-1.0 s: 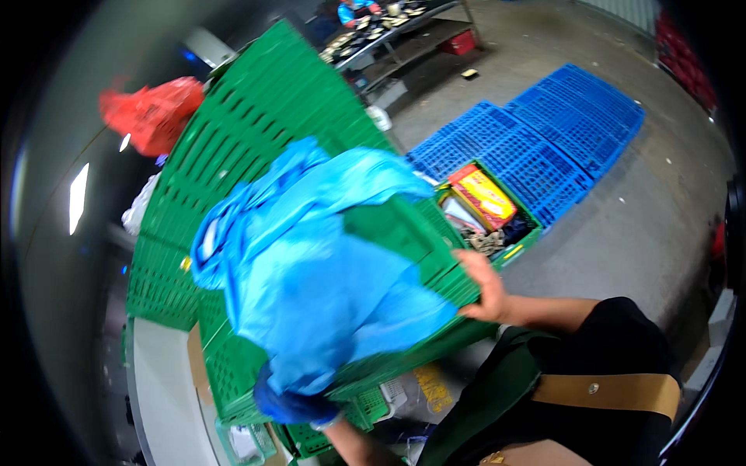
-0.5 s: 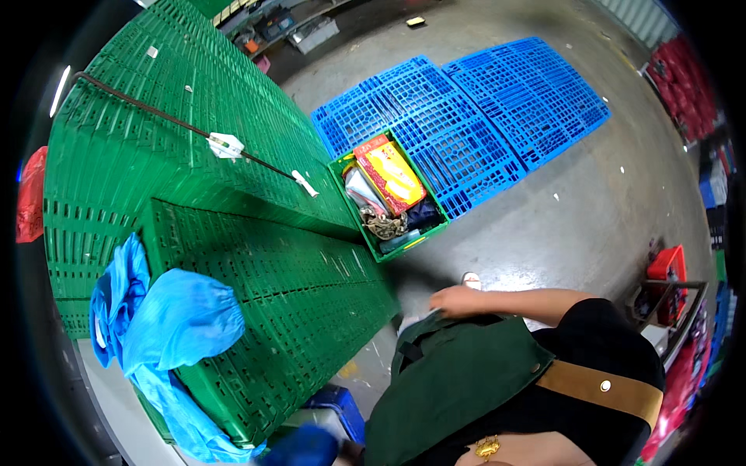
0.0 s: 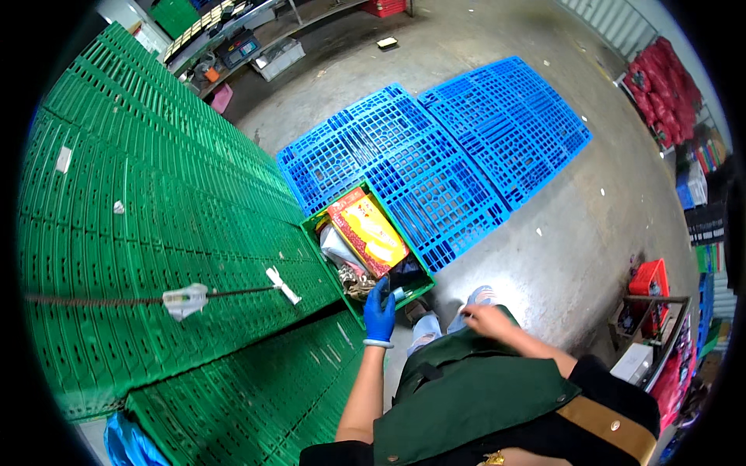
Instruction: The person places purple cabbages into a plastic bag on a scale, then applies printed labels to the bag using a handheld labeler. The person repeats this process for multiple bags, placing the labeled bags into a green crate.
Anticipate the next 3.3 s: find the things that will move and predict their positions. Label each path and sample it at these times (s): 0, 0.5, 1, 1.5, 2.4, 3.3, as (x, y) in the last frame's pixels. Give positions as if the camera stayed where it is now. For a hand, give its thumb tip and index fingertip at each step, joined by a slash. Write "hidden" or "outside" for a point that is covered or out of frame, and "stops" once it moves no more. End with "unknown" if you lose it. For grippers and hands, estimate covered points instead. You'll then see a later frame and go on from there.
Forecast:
yellow and red cardboard box: (367, 231) (367, 231) (368, 230) (359, 231) (352, 226) (401, 207)
small yellow drink carton: hidden hidden hidden (357, 218) (334, 201) (442, 273)
left hand: (392, 295)/(384, 281) (349, 250)/(338, 248) (346, 220)/(341, 219) (364, 256)/(363, 248) (348, 237)/(342, 230) (443, 287)/(441, 251)
right hand: (466, 322)/(463, 314) (412, 264)/(411, 261) (400, 241)/(398, 243) (366, 217)/(361, 214) (340, 210)/(336, 192) (444, 282)/(448, 265)

